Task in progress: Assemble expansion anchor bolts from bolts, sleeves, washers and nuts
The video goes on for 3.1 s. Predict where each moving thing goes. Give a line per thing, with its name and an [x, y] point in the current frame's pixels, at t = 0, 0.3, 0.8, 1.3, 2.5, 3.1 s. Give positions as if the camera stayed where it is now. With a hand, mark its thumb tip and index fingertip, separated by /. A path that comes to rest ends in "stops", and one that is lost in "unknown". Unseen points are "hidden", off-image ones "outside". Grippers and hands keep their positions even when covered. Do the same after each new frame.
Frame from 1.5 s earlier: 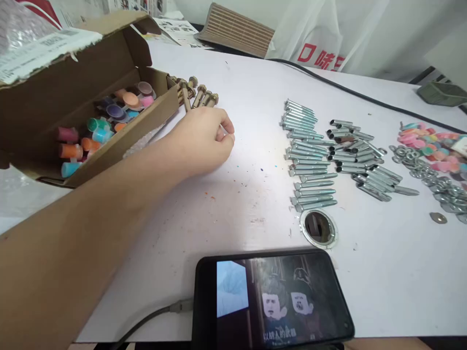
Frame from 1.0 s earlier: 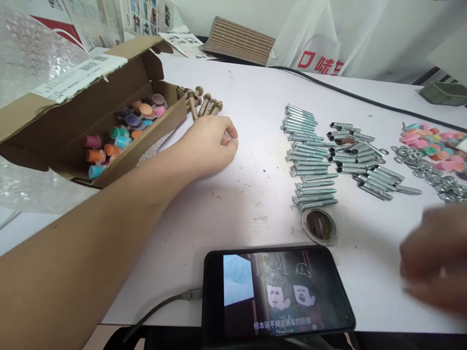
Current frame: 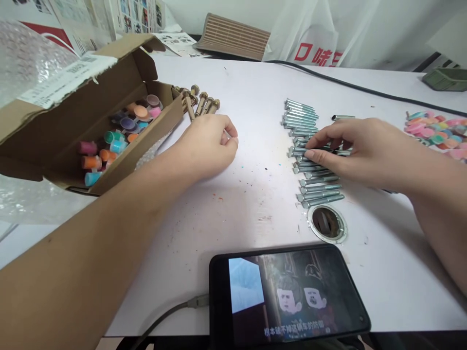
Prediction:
silver bolt: [310, 168] [310, 164] [289, 137] [243, 121] stops
left hand: [233, 143]/[235, 144] [235, 144]/[235, 144] [256, 154]/[264, 135] [245, 143]/[244, 143] stops
right hand: [311, 154]/[309, 153] [307, 153]/[308, 158] [277, 144]/[278, 147] [327, 103]/[322, 99] unknown

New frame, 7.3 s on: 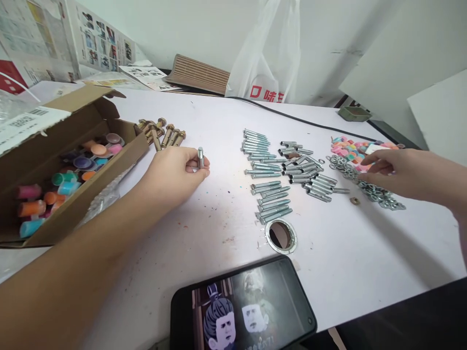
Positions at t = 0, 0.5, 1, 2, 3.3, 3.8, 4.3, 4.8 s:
flat silver washer: hidden hidden hidden hidden hidden [333, 166] [340, 146] [208, 132]

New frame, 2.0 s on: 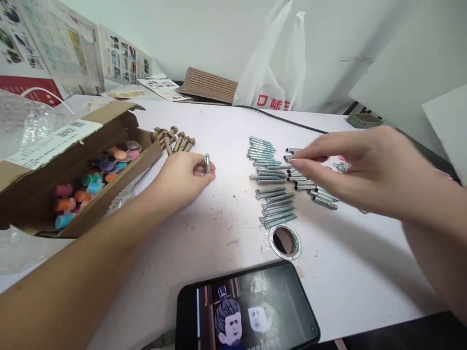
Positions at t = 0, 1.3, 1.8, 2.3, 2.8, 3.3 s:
flat silver washer: hidden hidden [337, 173] [343, 154] [215, 140] [202, 162]
right hand: [302, 165]/[297, 170] [344, 174]/[350, 174] unknown

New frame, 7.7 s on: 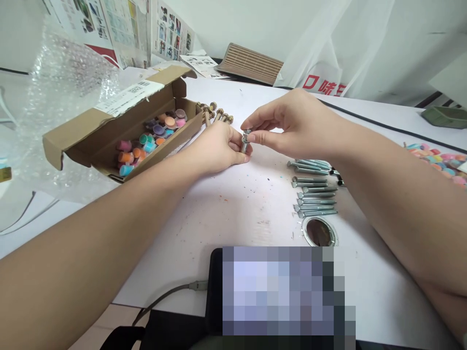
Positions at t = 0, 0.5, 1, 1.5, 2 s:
right hand: [250, 142]/[243, 140] [254, 137]/[242, 142] [252, 134]/[240, 141] [244, 132]/[247, 131] [251, 133]/[241, 136]

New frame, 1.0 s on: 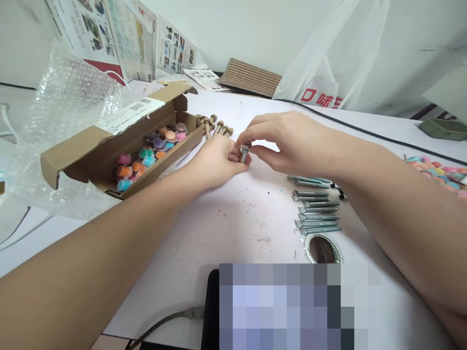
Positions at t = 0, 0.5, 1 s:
right hand: [251, 149]/[239, 155] [243, 147]/[247, 145] [251, 148]/[241, 151]

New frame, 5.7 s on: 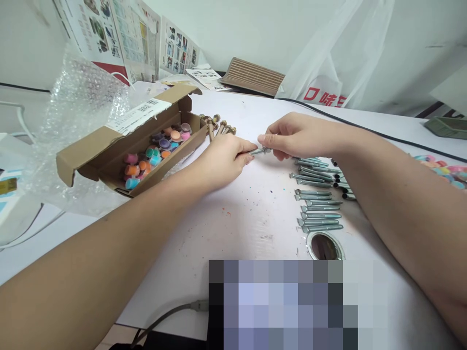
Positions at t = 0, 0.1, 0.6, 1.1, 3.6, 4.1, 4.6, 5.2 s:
silver bolt: [258, 152] [259, 153] [254, 147] [247, 144] hidden hidden hidden hidden
silver metal sleeve: [255, 153] [257, 153] [252, 148] [243, 145] hidden hidden hidden hidden
flat silver washer: [264, 151] [266, 152] [259, 147] [253, 143] hidden hidden hidden hidden
silver hex nut: [267, 150] [269, 151] [262, 145] [256, 141] hidden hidden hidden hidden
silver metal sleeve: hidden hidden hidden hidden [389, 211] [388, 221] [383, 223] [374, 226]
left hand: [254, 157]/[260, 161] [254, 159]/[262, 162] [251, 152]/[257, 155] [241, 151]/[246, 147] [240, 153]/[231, 137] [257, 162]/[254, 150] [253, 158]/[251, 150] [254, 161]/[254, 153]
right hand: [251, 143]/[279, 156] [253, 149]/[281, 159] [251, 146]/[275, 156] [254, 132]/[269, 152] unknown

